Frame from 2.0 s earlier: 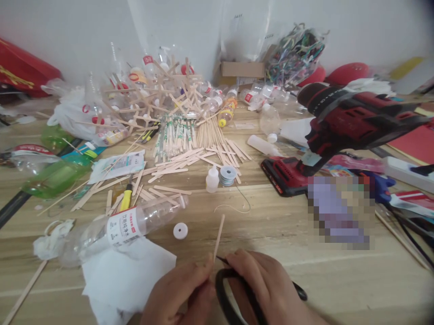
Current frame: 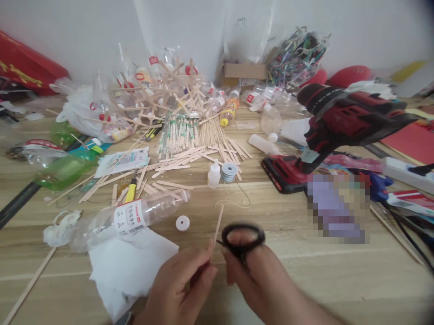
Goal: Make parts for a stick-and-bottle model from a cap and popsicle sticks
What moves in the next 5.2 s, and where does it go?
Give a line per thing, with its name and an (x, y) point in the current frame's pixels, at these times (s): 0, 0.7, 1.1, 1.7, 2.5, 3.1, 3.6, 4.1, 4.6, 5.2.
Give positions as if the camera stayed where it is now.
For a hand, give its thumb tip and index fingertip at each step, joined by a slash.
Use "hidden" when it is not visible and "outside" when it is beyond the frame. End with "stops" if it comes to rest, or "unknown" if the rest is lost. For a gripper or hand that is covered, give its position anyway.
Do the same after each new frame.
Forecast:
wooden popsicle stick: (215, 240) (217, 240) (218, 240) (216, 241) (216, 240) (217, 240) (214, 249) (206, 242) (208, 243) (209, 244)
black scissors: (241, 247) (247, 251) (247, 248) (245, 250) (245, 255) (237, 253) (234, 256) (247, 246) (239, 249) (237, 248)
left hand: (210, 269)/(217, 264) (211, 268)/(221, 256) (211, 268)/(220, 258) (209, 269)/(220, 259) (208, 268)/(219, 256) (210, 267)/(221, 258) (212, 259)/(224, 256) (203, 246)/(212, 246) (203, 251)/(206, 264) (202, 251)/(205, 266)
right hand: (222, 252)/(224, 256) (221, 255)/(224, 257) (222, 254)/(225, 259) (224, 252)/(223, 259) (223, 258)/(225, 258) (217, 248)/(224, 263) (217, 258)/(219, 266) (222, 246)/(227, 258) (224, 248)/(222, 265) (222, 252)/(221, 264)

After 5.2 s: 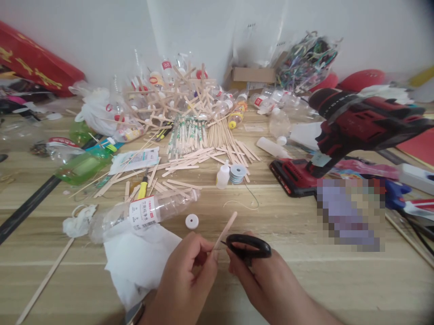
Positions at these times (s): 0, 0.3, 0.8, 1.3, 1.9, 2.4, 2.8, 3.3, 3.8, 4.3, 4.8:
wooden popsicle stick: (219, 242) (219, 244) (219, 246) (222, 246) (226, 236) stops
black scissors: (247, 247) (245, 271) (246, 279) (246, 255) (256, 266) (254, 249) (252, 245) (247, 267) (249, 243) stops
left hand: (212, 248)/(216, 263) (210, 254)/(215, 270) (210, 259)/(219, 274) (212, 260)/(224, 262) (217, 265)/(232, 236) (217, 260)/(232, 229) (217, 266)/(233, 234) (224, 263)/(239, 239) (219, 263)/(235, 229) stops
right hand: (232, 250)/(230, 262) (237, 257)/(228, 260) (236, 262)/(226, 265) (220, 257)/(225, 265) (241, 255)/(231, 255) (234, 251)/(231, 258) (228, 245)/(232, 256) (244, 255)/(230, 258) (225, 244)/(235, 258) (235, 250)/(235, 258) (232, 250)/(235, 259)

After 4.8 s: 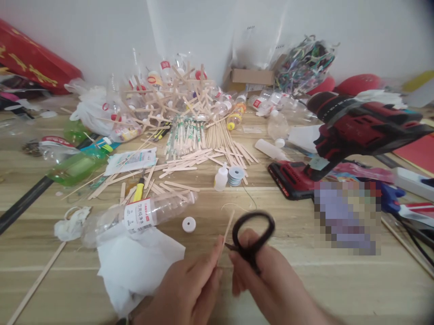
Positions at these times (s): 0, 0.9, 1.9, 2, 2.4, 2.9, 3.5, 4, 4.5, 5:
wooden popsicle stick: (224, 240) (223, 241) (211, 246) (212, 246) (215, 248) (220, 247) (224, 248) (224, 250) (219, 253) (212, 242)
black scissors: (249, 249) (247, 273) (245, 286) (244, 285) (242, 282) (248, 257) (250, 259) (250, 259) (246, 257) (256, 287)
left hand: (215, 271)/(229, 234) (216, 272)/(229, 238) (209, 249)/(223, 240) (210, 250)/(224, 241) (210, 256)/(225, 251) (210, 271)/(221, 251) (212, 273)/(224, 253) (213, 277)/(228, 257) (218, 245)/(218, 267) (208, 244)/(212, 254)
right hand: (230, 255)/(232, 265) (243, 256)/(231, 262) (242, 256)/(226, 253) (242, 255)/(227, 252) (242, 255)/(227, 254) (229, 254)/(233, 273) (230, 255)/(230, 270) (226, 254)/(229, 270) (222, 258)/(232, 274) (242, 263)/(234, 268)

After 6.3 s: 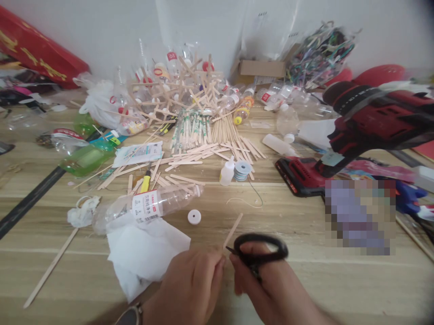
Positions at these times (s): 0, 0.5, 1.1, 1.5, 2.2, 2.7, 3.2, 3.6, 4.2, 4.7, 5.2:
wooden popsicle stick: (225, 245) (225, 246) (221, 245) (220, 244) (219, 238) (220, 238) (222, 235) (214, 234) (217, 241) stops
black scissors: (256, 256) (253, 286) (245, 281) (243, 280) (243, 246) (245, 249) (247, 248) (251, 282) (244, 274) (243, 275) (250, 251)
left hand: (212, 259)/(222, 260) (213, 270)/(224, 265) (218, 262)/(224, 256) (214, 263)/(224, 256) (210, 257)/(222, 251) (211, 255)/(221, 255) (214, 251)/(224, 234) (212, 241)/(215, 249) (218, 248)/(224, 256) (213, 252)/(219, 261) (213, 256)/(219, 245)
right hand: (232, 256)/(233, 268) (242, 260)/(232, 267) (240, 253)/(230, 259) (239, 252)/(227, 257) (224, 246)/(228, 262) (223, 246)/(225, 260) (226, 244)/(227, 259) (245, 255)/(227, 254) (244, 251)/(227, 245) (246, 246)/(229, 252) (230, 249)/(235, 268)

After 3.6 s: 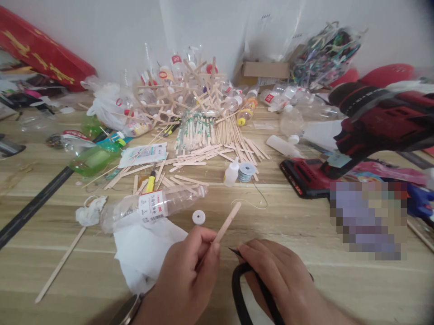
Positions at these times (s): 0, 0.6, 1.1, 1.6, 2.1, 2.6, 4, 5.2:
wooden popsicle stick: (220, 235) (222, 242) (223, 243) (225, 242) (232, 244) (228, 243) (225, 237) (229, 243)
black scissors: (258, 283) (250, 275) (249, 276) (255, 252) (257, 254) (258, 285) (256, 277) (255, 254)
left hand: (218, 242)/(221, 250) (223, 249)/(229, 257) (218, 252)/(224, 262) (218, 256)/(224, 246) (225, 265)/(233, 248) (221, 267)/(227, 255) (220, 238)/(220, 253) (217, 262)/(229, 260)
right hand: (251, 256)/(233, 255) (250, 252)/(232, 246) (252, 247)/(234, 253) (235, 250)/(241, 269) (230, 250)/(234, 262) (247, 254)/(236, 260) (252, 250)/(236, 250) (226, 252)/(234, 265)

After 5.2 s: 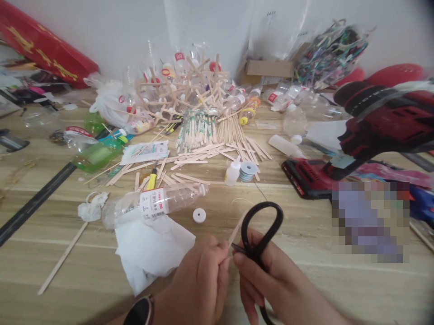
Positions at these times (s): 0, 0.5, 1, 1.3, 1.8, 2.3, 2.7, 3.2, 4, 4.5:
wooden popsicle stick: (230, 241) (229, 239) (228, 237) (228, 236) (223, 235) (222, 234) (225, 237) (227, 239) stops
black scissors: (255, 253) (254, 277) (254, 276) (253, 272) (255, 274) (259, 273) (252, 269) (254, 276) (246, 275) (245, 274)
right hand: (226, 250)/(234, 263) (253, 256)/(236, 252) (248, 251)/(235, 253) (252, 251)/(236, 242) (249, 245)/(235, 246) (252, 244)/(235, 245) (249, 243)/(233, 244) (249, 251)/(234, 255) (250, 253)/(232, 246) (250, 251)/(232, 245)

